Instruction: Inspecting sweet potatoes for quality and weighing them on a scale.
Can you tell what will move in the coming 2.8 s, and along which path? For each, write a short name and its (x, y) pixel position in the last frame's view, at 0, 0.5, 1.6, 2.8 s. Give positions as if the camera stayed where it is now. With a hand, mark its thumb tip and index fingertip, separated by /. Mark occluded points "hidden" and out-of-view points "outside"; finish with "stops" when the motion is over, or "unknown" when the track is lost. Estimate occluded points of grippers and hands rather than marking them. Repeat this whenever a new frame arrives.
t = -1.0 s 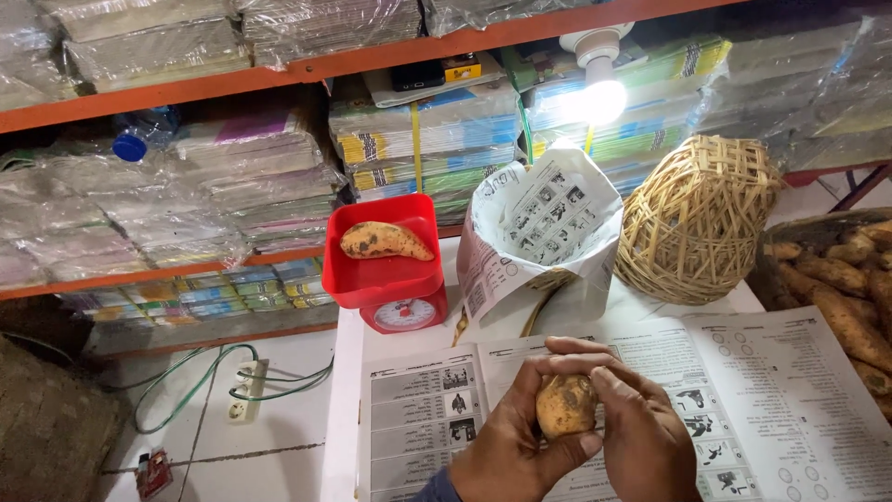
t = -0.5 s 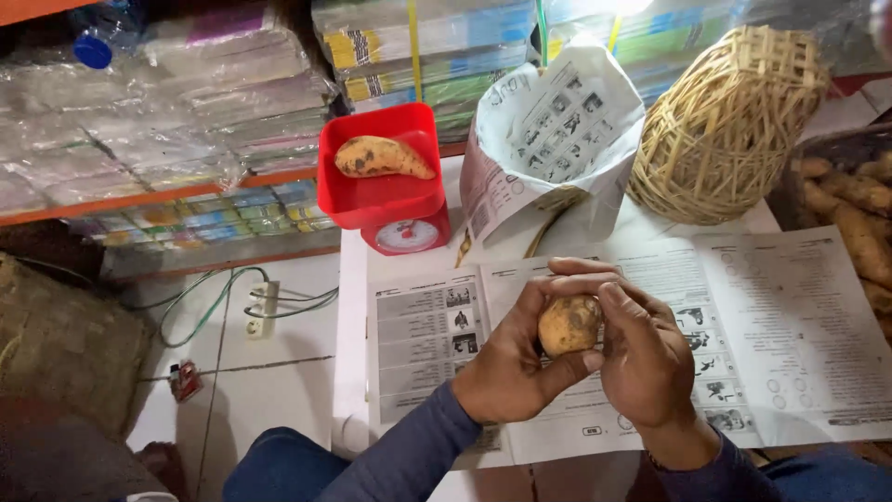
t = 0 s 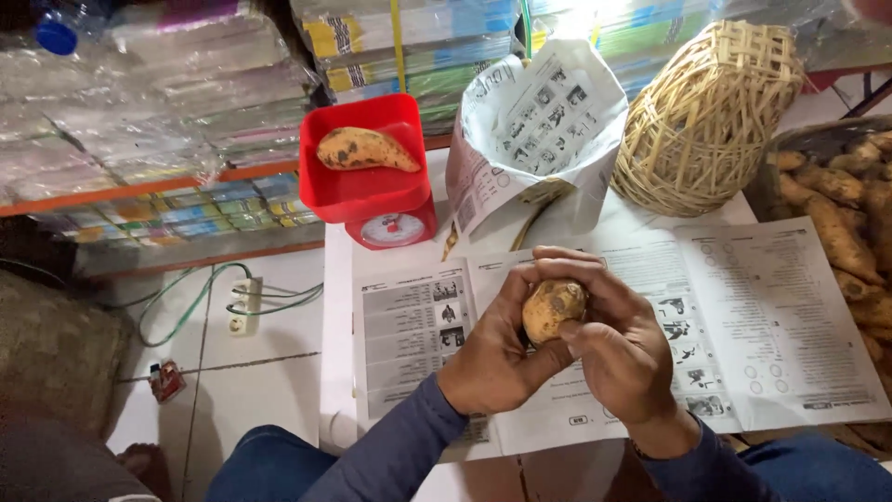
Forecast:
right hand: (568, 334)/(536, 273) (573, 322)/(536, 272) (583, 326)/(538, 284) (604, 282)/(549, 277)

